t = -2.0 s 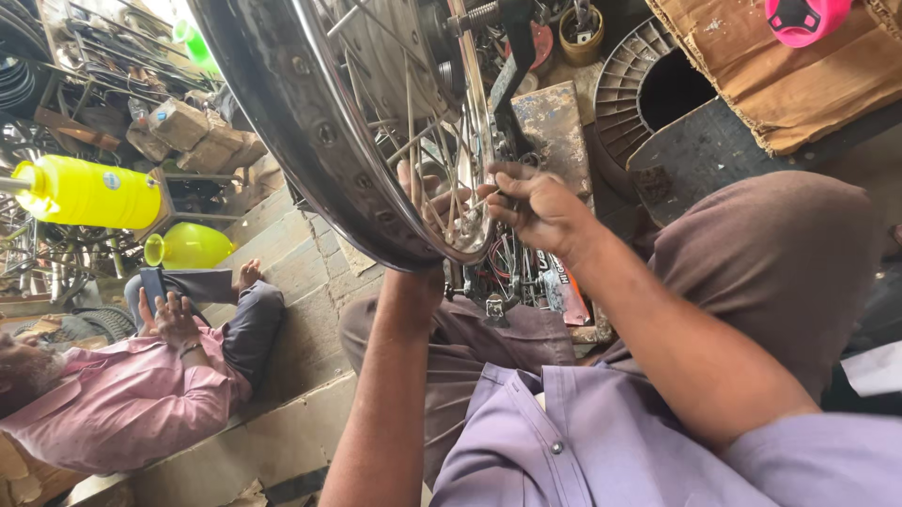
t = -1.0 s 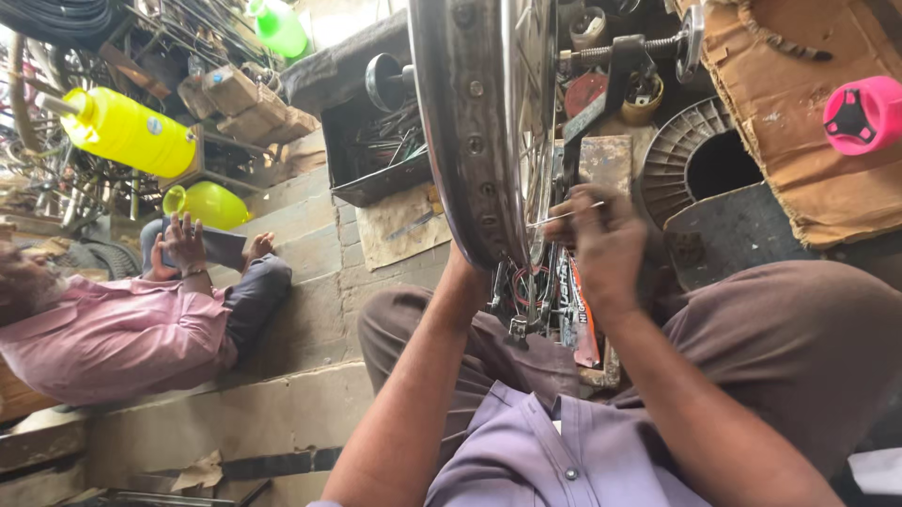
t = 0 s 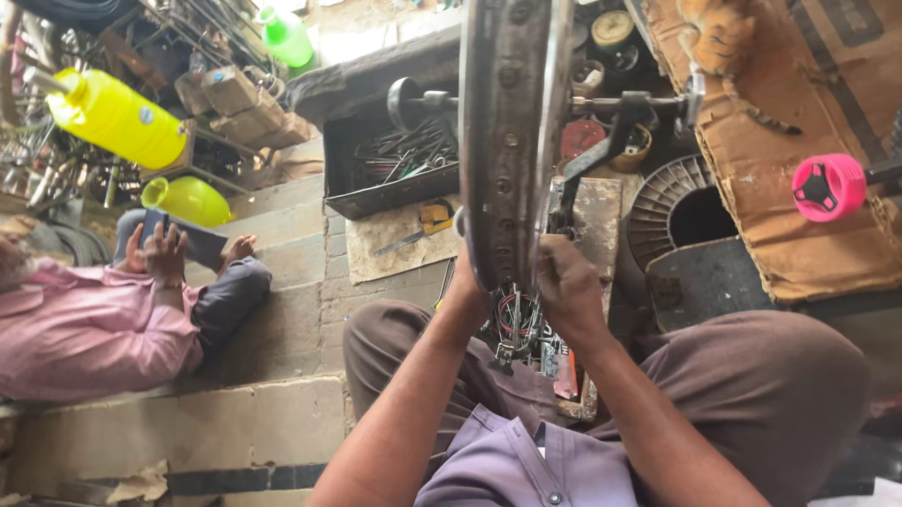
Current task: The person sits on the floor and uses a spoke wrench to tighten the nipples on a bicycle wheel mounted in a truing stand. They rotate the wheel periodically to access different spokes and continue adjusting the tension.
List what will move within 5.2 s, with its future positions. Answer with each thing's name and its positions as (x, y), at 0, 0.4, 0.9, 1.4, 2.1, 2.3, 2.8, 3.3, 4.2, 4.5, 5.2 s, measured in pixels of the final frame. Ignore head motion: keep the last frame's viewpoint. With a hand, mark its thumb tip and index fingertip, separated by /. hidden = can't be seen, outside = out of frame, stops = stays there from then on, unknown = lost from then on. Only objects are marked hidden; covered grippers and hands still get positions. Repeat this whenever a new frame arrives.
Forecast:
chrome spoked wheel: (513, 120) (552, 113) (561, 109) (559, 102) (539, 111) (545, 114) (558, 121) (546, 121) (555, 117) (542, 137) (509, 133)
small metal spoke wrench: hidden hidden hidden hidden hidden hidden hidden hidden hidden (615, 220) (596, 228)
left hand: (506, 224)/(514, 211) (502, 221)/(510, 216) (521, 238)/(522, 215) (511, 224)/(515, 232) (512, 235)/(513, 214) (517, 238)/(516, 221) (515, 227)/(529, 228) (520, 248)/(523, 220) (506, 218)/(522, 225) (444, 132)/(435, 103) (476, 309)/(470, 282)
right hand: (539, 250)/(537, 248) (536, 253)/(538, 248) (544, 256)/(546, 252) (578, 224)/(566, 221) (545, 249)/(545, 250) (550, 244)/(550, 250) (573, 224)/(565, 214) (555, 238)/(553, 239) (582, 213)/(574, 205) (625, 211)/(634, 197) (599, 223)/(608, 216)

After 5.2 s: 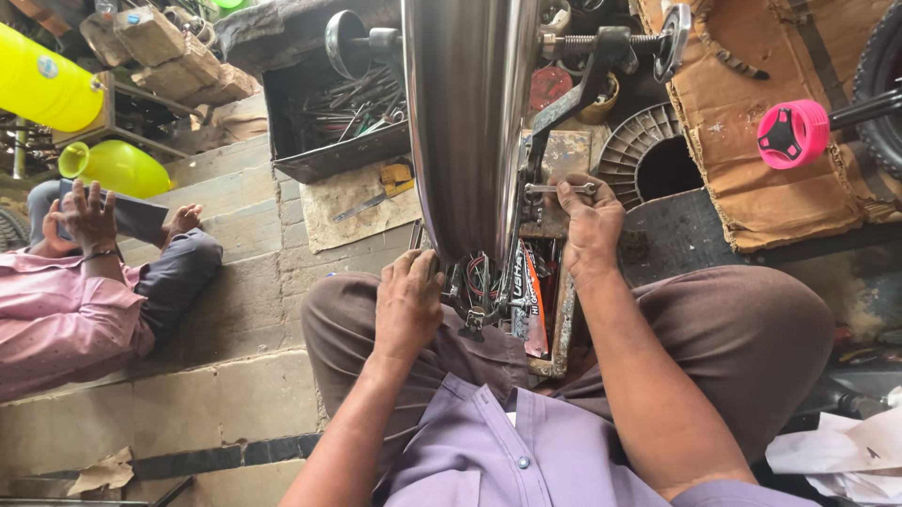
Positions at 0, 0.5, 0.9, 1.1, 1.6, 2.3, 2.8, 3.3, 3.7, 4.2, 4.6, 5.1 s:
chrome spoked wheel: (465, 87) (465, 87) (462, 88) (461, 88) (452, 85) (448, 74) (428, 56) (439, 57) (446, 66) (461, 74) (477, 76) (455, 68)
small metal spoke wrench: (560, 189) (554, 188) (553, 189) (553, 189) (552, 189) (551, 188) (556, 184) (528, 195) (504, 224) (509, 203) (530, 212) (514, 198)
left hand: (438, 280)/(431, 252) (463, 272)/(454, 255) (476, 255)/(469, 242) (476, 254)/(470, 246) (473, 258)/(474, 255) (443, 226)/(436, 223) (466, 195)/(459, 153) (482, 195)/(487, 182) (486, 207)/(486, 183) (489, 197)/(489, 175) (469, 188)/(488, 179) (424, 129)/(430, 102)
right hand: (563, 184)/(572, 176) (556, 187)/(562, 187) (555, 189)/(561, 187) (555, 188)/(561, 186) (554, 188)/(560, 187) (555, 187)/(561, 187) (556, 175)/(562, 169) (540, 185)/(535, 178) (518, 216)/(507, 200) (513, 203)/(513, 186) (551, 174)/(542, 157) (522, 167)/(527, 155)

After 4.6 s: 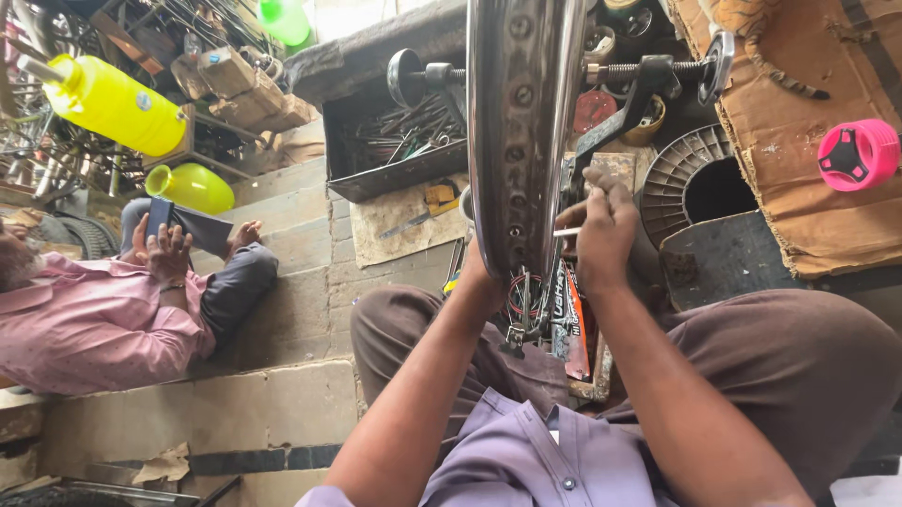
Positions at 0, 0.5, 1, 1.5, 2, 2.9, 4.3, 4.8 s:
chrome spoked wheel: (521, 99) (512, 88) (517, 81) (542, 82) (515, 80) (486, 66) (467, 62) (620, 69)
small metal spoke wrench: (572, 231) (556, 217) (556, 226) (579, 213) (551, 215) (574, 235) (550, 195) hidden
left hand: (512, 207)/(531, 198) (471, 151)/(477, 126) (499, 87)/(493, 82) (465, 88)/(496, 75) (501, 193)/(515, 178) (524, 239)/(525, 197) (516, 242)/(511, 207) (550, 211)/(547, 214)
right hand: (594, 194)/(585, 177) (565, 187)/(570, 175) (558, 199)/(551, 194) (569, 201)/(562, 192) (559, 209)/(546, 193) (599, 228)/(585, 215) (567, 221)/(570, 199) (605, 227)/(602, 212)

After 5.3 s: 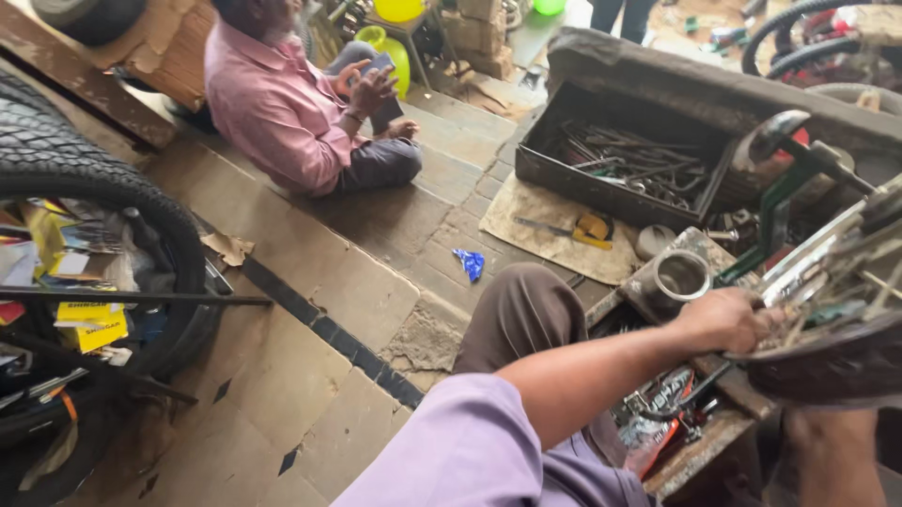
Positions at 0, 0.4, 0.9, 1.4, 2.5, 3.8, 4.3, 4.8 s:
chrome spoked wheel: (839, 296) (867, 301) outside outside outside outside outside outside
small metal spoke wrench: hidden hidden hidden (746, 340) hidden hidden (782, 387) hidden
left hand: (787, 321)/(765, 318) (804, 331)/(777, 329) (766, 307)/(746, 307) (733, 279)/(738, 280) (749, 288)/(757, 294) (748, 298)/(747, 304) (712, 303)/(719, 298) (587, 279)/(587, 276)
right hand: (816, 340)/(814, 324) (781, 353)/(800, 340) (761, 343)/(785, 347) (767, 346)/(749, 336) (805, 287)/(774, 286) (857, 301)/(826, 302) (802, 385)/(789, 384) (741, 391)/(749, 382)

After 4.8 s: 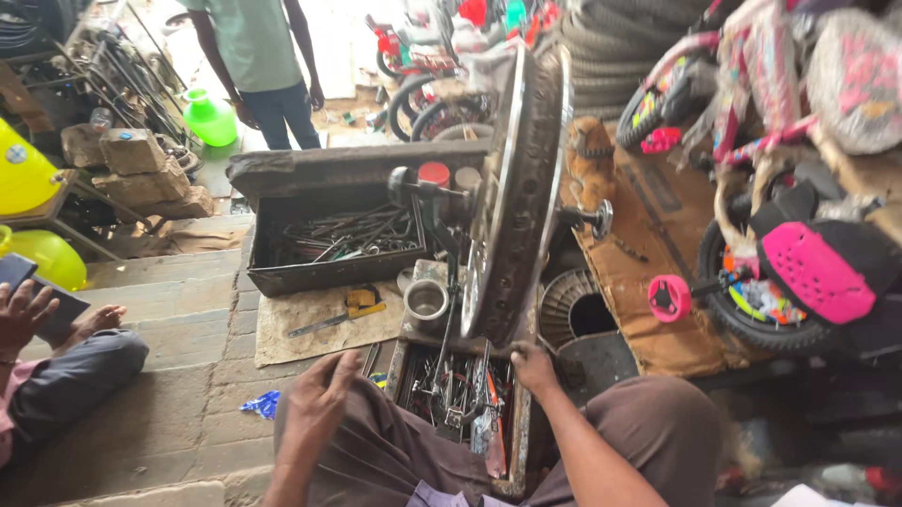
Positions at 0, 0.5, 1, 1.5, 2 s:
left hand: (354, 356)/(357, 353) (344, 379)/(322, 364) (374, 393)/(340, 379) (330, 345)/(351, 361) (145, 463)/(163, 471)
right hand: (511, 351)/(512, 341) (601, 344)/(598, 338) (641, 364)/(656, 355) (624, 357)/(643, 350) (592, 356)/(612, 351)

